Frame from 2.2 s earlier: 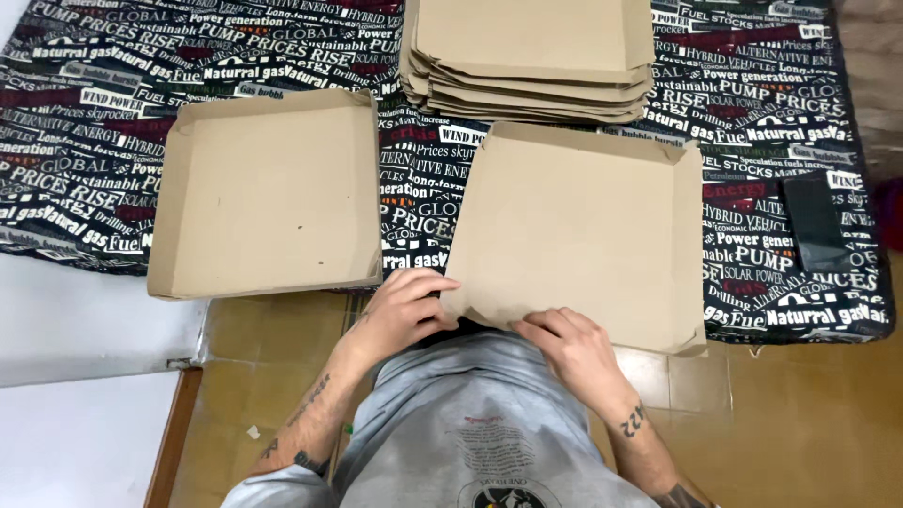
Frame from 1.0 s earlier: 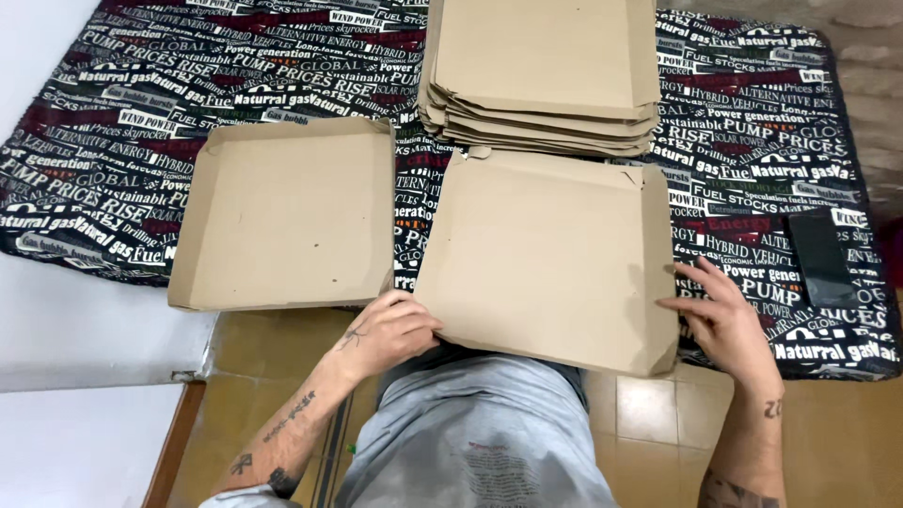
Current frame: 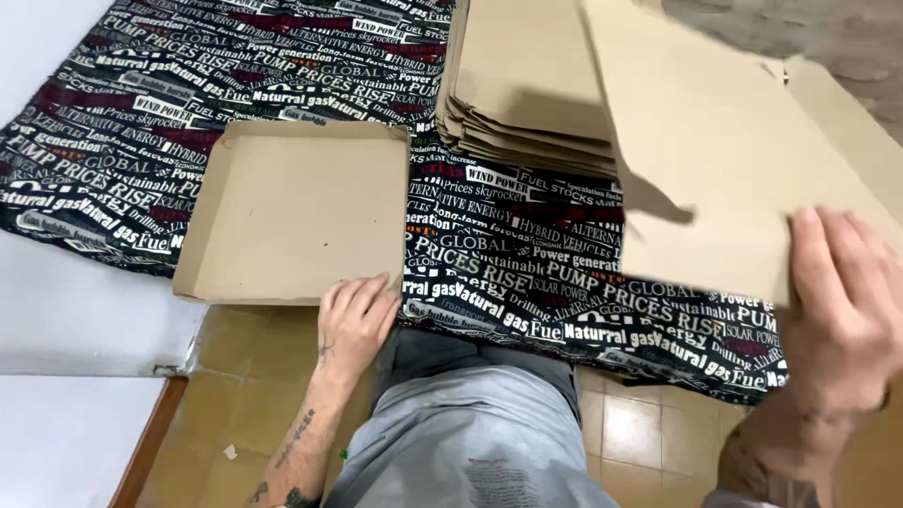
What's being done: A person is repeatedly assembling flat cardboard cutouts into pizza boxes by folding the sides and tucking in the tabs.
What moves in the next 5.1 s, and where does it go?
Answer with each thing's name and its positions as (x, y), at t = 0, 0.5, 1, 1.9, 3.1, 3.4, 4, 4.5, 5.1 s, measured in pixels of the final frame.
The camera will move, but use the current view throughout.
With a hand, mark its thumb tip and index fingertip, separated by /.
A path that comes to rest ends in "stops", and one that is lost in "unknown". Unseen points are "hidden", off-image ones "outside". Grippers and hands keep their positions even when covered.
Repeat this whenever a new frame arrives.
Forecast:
plain cardboard pizza box: (748, 169) (551, 60) (559, 77) stops
cardboard pizza box with dark specks: (299, 214) (294, 210) (326, 238) (517, 263) (492, 305) (509, 271) (538, 270) (520, 272) (511, 310)
left hand: (396, 294)/(395, 294) (410, 298)/(398, 293) (395, 365)/(395, 367) (432, 359)/(423, 355) (367, 300)/(367, 290) (398, 337)/(387, 334) (442, 357)/(435, 355) (413, 372)/(402, 354) (362, 297)/(359, 278)
right hand: (799, 227)/(802, 216) (537, 143)/(535, 118) (430, 275)/(428, 281) (492, 374)/(479, 347) (570, 421)/(549, 411) (621, 336)/(609, 334) (501, 373)/(497, 349) (508, 372)/(492, 370) (590, 418)/(570, 418)

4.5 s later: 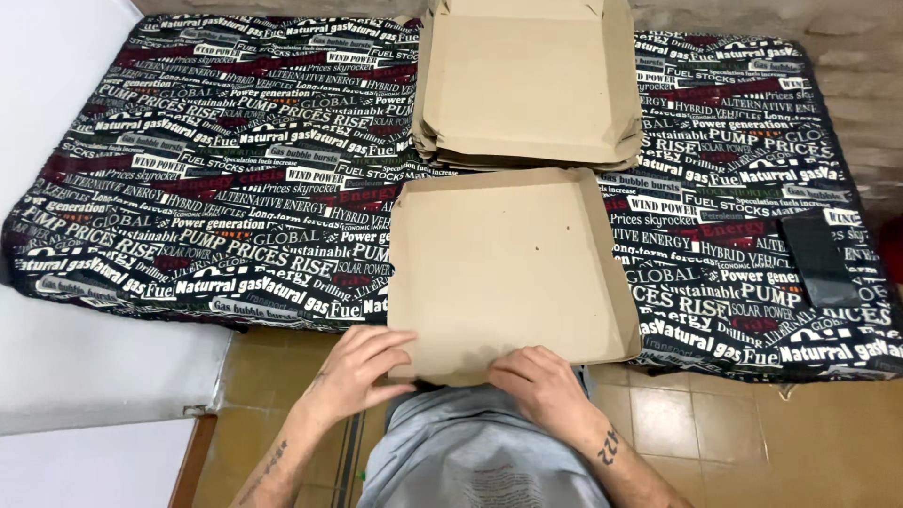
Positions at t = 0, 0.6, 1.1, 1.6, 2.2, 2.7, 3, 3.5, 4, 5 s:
cardboard pizza box with dark specks: (508, 275) (501, 315) (501, 329) (503, 294) (529, 283) (548, 294) (585, 312) (582, 137) (534, 64) (528, 72)
left hand: (413, 388)/(401, 371) (358, 319)/(352, 302) (359, 302)/(354, 303) (375, 349)/(380, 343) (421, 361)/(410, 377) (428, 367)/(454, 361) (445, 333)/(463, 315) (452, 117)/(463, 118) (476, 166)/(466, 125) (533, 173)/(529, 110)
right hand: (507, 377)/(491, 377) (587, 415)/(569, 417) (599, 413)/(585, 416) (637, 333)/(626, 332) (538, 399)/(522, 372) (677, 384)/(632, 358) (774, 337)/(750, 320) (753, 108)/(743, 119) (585, 154)/(584, 124) (786, 261)/(844, 252)

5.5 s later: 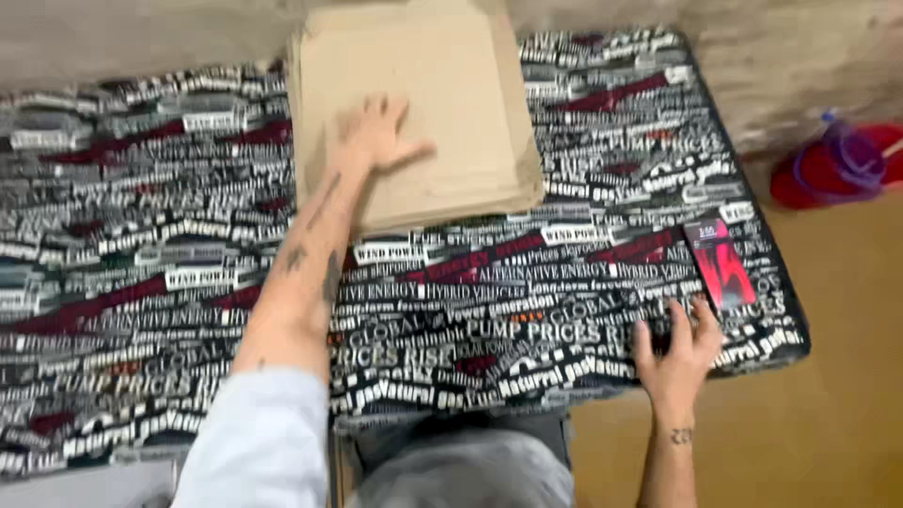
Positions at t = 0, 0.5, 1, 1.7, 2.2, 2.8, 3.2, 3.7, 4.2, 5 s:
left hand: (439, 143)/(409, 107) (455, 123)/(417, 74) (457, 121)/(415, 79) (471, 170)/(438, 132) (386, 226)/(379, 192) (306, 387)/(289, 365) (329, 388)/(320, 372) (391, 353)/(360, 298) (234, 302)/(294, 228) (464, 194)/(466, 170)
right hand: (643, 329)/(673, 307) (625, 340)/(639, 315) (624, 335)/(637, 307) (630, 333)/(631, 311) (627, 351)/(635, 316) (622, 348)/(623, 323) (625, 347)/(623, 324) (507, 320)/(529, 280) (595, 258)/(535, 220) (480, 352)/(482, 314)

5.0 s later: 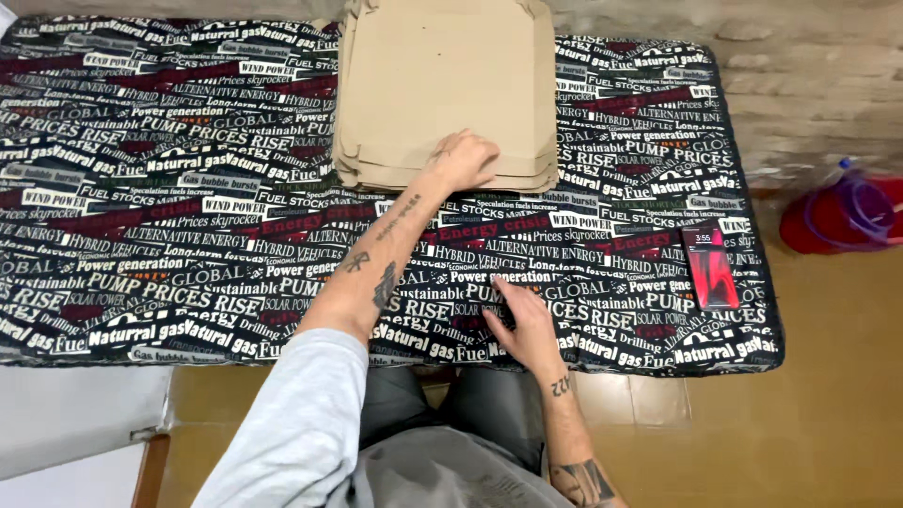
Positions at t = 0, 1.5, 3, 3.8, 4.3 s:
cardboard pizza box with dark specks: (446, 87) (445, 240) (463, 311) (466, 314) (399, 333)
left hand: (490, 177)/(495, 156) (408, 364)/(405, 363) (370, 437)/(372, 420) (391, 442)/(388, 407) (291, 423)/(294, 401)
right hand: (484, 315)/(492, 280) (429, 360)/(434, 353) (451, 417)/(444, 413) (439, 433)/(431, 429) (500, 412)/(491, 417)

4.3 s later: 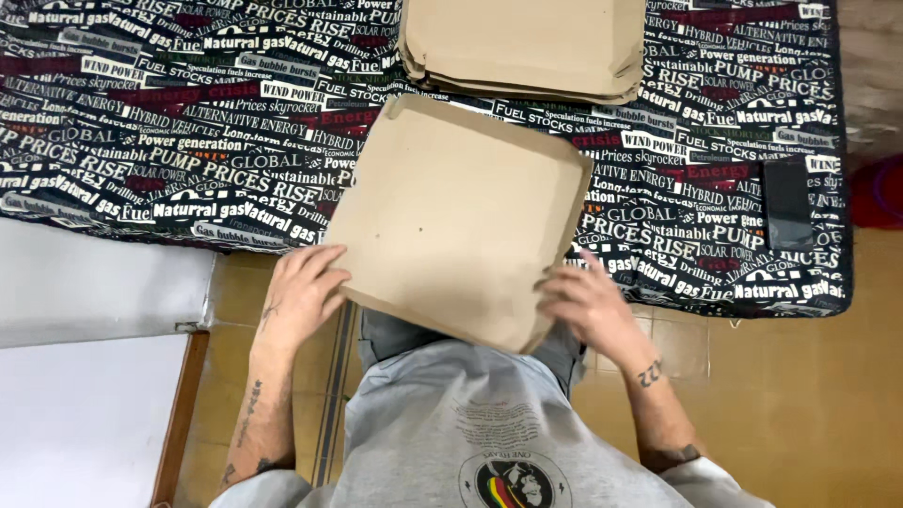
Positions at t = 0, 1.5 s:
cardboard pizza box with dark specks: (459, 222) (482, 233)
left hand: (344, 301)/(348, 280) (386, 271)/(405, 246)
right hand: (552, 307)/(543, 311) (508, 360)/(499, 362)

